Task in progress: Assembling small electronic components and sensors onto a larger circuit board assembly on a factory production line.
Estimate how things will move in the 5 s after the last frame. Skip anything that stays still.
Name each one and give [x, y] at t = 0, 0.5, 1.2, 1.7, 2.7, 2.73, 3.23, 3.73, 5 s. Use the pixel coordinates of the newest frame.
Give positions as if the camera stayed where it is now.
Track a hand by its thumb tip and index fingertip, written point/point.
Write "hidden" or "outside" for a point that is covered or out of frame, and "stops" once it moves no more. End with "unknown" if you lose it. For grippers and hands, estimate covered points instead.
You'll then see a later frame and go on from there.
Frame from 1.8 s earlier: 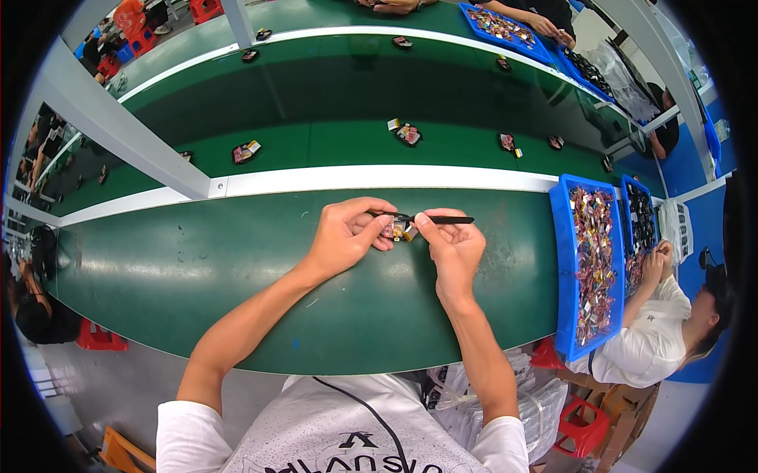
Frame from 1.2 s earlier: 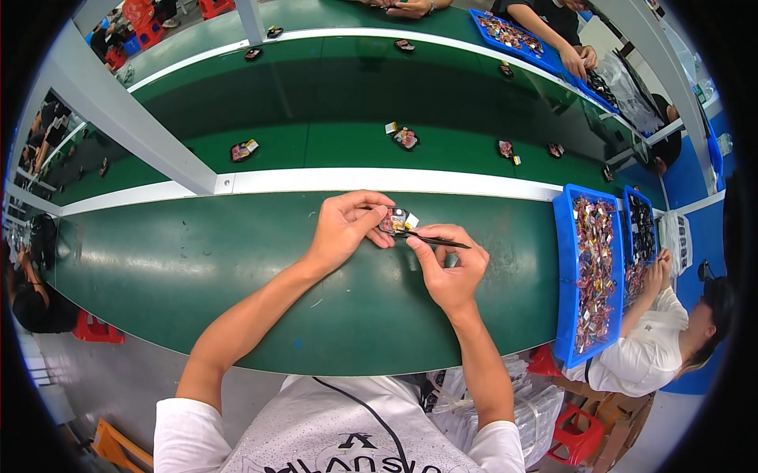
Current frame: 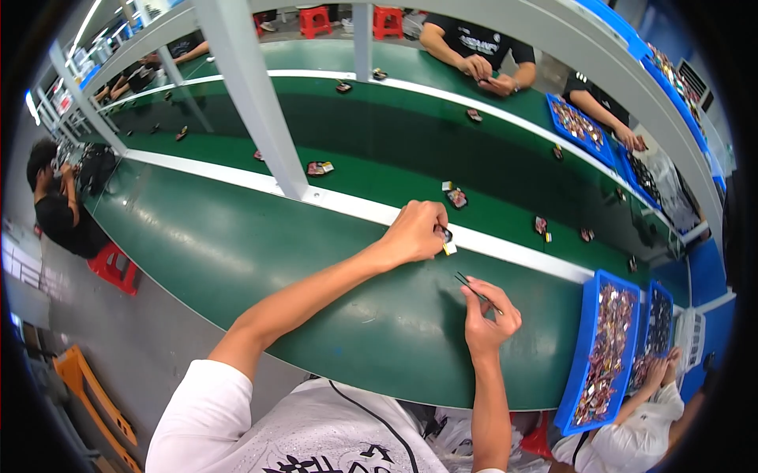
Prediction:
black tweezers: [478, 293] [499, 289] [485, 287] [482, 284] [504, 289] [504, 290] [489, 278] [488, 278] [478, 285]
black-cased circuit module with battery: [444, 238] [364, 168] stops
black-cased circuit module with battery: [319, 168] [319, 168] [318, 167] [332, 255] [413, 318] stops
black-cased circuit module with battery: [456, 196] [456, 196] [456, 196] [456, 196] [456, 196] [456, 196] [456, 196] [413, 184] [446, 270]
left hand: [439, 235]/[440, 232] [399, 199]/[386, 190] [301, 151]/[303, 149] [325, 239]/[320, 240] [255, 202]/[254, 207] [260, 205]/[258, 209] [393, 169]/[387, 168] [407, 179]/[384, 185] [438, 271]/[437, 267]
right hand: [467, 285]/[473, 284] [487, 285]/[495, 283] [472, 283]/[481, 279] [470, 281]/[477, 278] [494, 286]/[500, 283] [494, 285]/[500, 282] [478, 277]/[486, 274] [476, 277]/[484, 274] [464, 285]/[472, 281]

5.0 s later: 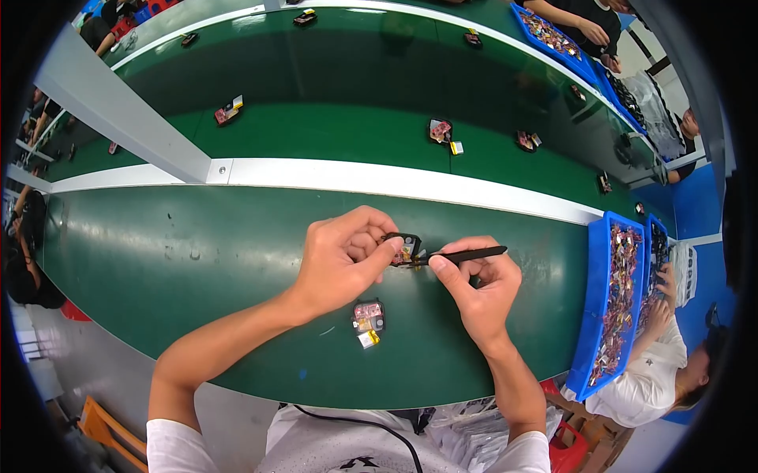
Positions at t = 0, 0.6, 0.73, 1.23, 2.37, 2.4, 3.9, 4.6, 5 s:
black tweezers: [457, 255] [460, 255] [462, 254] [455, 277] [450, 282] [450, 283] [463, 257] [471, 244] [470, 242]
black-cased circuit module with battery: [404, 250] [404, 252] [406, 253] [409, 253] [406, 253] [407, 253] [284, 103] stops
black-cased circuit module with battery: [441, 131] [441, 131] [441, 131] [441, 131] [441, 131] [441, 131] [351, 140] [433, 235] [437, 240]
left hand: [394, 244]/[392, 235] [398, 245]/[395, 239] [399, 246]/[403, 235] [396, 242]/[409, 231] [396, 244]/[407, 233] [398, 245]/[407, 233] [348, 126]/[341, 128] [412, 220]/[410, 214] [416, 229]/[416, 219]
right hand: [436, 258]/[448, 250] [439, 256]/[449, 250] [440, 257]/[450, 251] [430, 271]/[442, 270] [424, 275]/[435, 275] [424, 275]/[434, 275] [440, 255]/[454, 248] [452, 243]/[462, 239] [452, 240]/[459, 236]

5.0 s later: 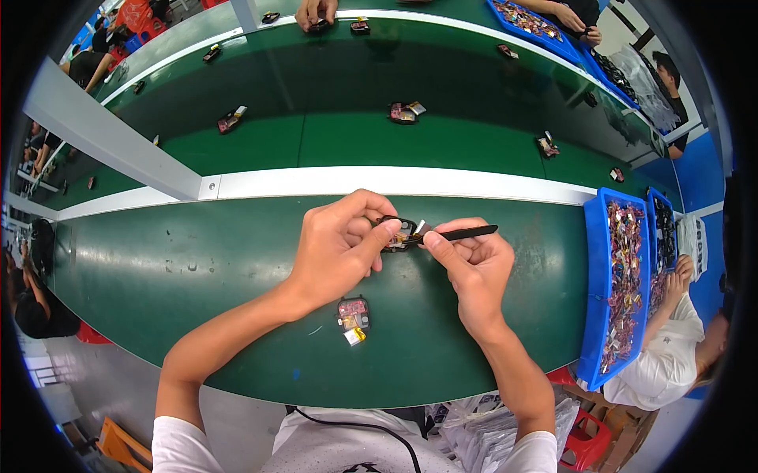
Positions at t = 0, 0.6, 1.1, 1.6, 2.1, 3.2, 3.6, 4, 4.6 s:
black tweezers: [450, 235] [457, 241] [456, 265] [455, 258] [452, 264] [449, 251] [446, 251] [442, 253] [458, 235]
black-cased circuit module with battery: [399, 234] [404, 235] [402, 232] [403, 235] [404, 232] [303, 115] [251, 120] [198, 129] [198, 129]
black-cased circuit module with battery: [405, 112] [405, 112] [405, 112] [405, 112] [405, 112] [405, 112] [405, 112] [320, 118] [408, 225]
left hand: [390, 227]/[390, 217] [392, 223]/[403, 216] [392, 223]/[403, 214] [391, 224]/[403, 217] [393, 220]/[403, 213] [298, 123]/[298, 119] [295, 95]/[287, 93] [311, 112]/[303, 112] [391, 218]/[385, 213]
right hand: [430, 235]/[437, 230] [432, 242]/[442, 236] [423, 255]/[436, 254] [424, 254]/[436, 250] [421, 259]/[434, 255] [427, 248]/[440, 242] [424, 249]/[437, 242] [418, 251]/[432, 244] [438, 236]/[450, 230]

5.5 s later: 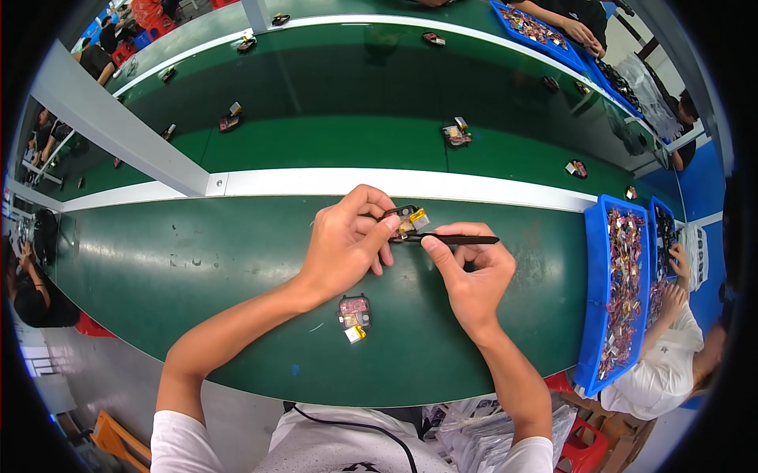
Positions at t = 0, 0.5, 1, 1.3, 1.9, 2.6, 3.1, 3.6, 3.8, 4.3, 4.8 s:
black tweezers: [449, 239] [452, 237] [458, 238] [461, 246] [460, 260] [448, 294] [457, 309] [459, 334] [461, 324] [472, 295] [466, 298]
black-cased circuit module with battery: [405, 223] [403, 225] [408, 227] [413, 231] [418, 252] [392, 292] [413, 293] [423, 293] [432, 292] [342, 134] [311, 132]
black-cased circuit module with battery: [456, 134] [456, 134] [456, 134] [456, 134] [456, 134] [456, 134] [456, 134] [456, 134] [456, 134] [456, 134] [398, 131]
left hand: [395, 221]/[392, 213] [395, 223]/[395, 216] [399, 223]/[399, 217] [403, 220]/[403, 218] [402, 236]/[403, 230] [386, 275]/[388, 266] [399, 279]/[400, 265] [407, 280]/[403, 267] [410, 279]/[406, 267] [321, 118]/[317, 118] [377, 120]/[352, 135]
right hand: [432, 237]/[442, 232] [435, 236]/[441, 230] [437, 239]/[445, 233] [437, 242]/[446, 239] [433, 259]/[444, 257] [420, 296]/[433, 292] [428, 306]/[440, 303] [440, 316]/[435, 316] [441, 312]/[438, 311] [448, 292]/[468, 289] [441, 297]/[456, 293]

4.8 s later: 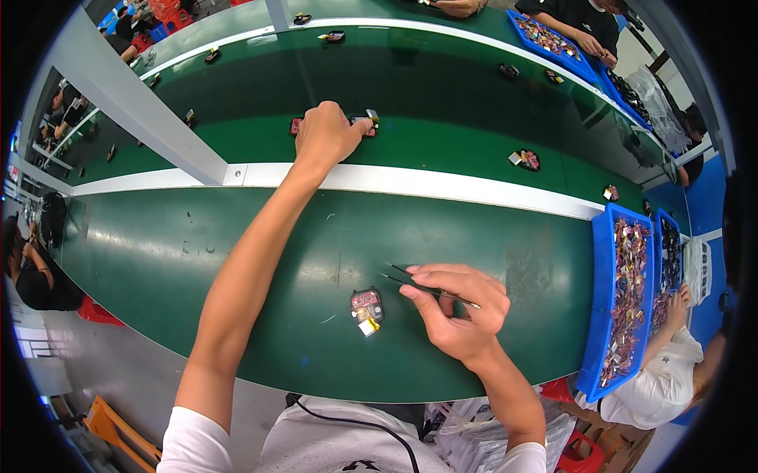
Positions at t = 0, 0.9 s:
black-cased circuit module with battery: [365, 124] [371, 267]
left hand: [366, 123]/[343, 137] [369, 256]/[367, 255]

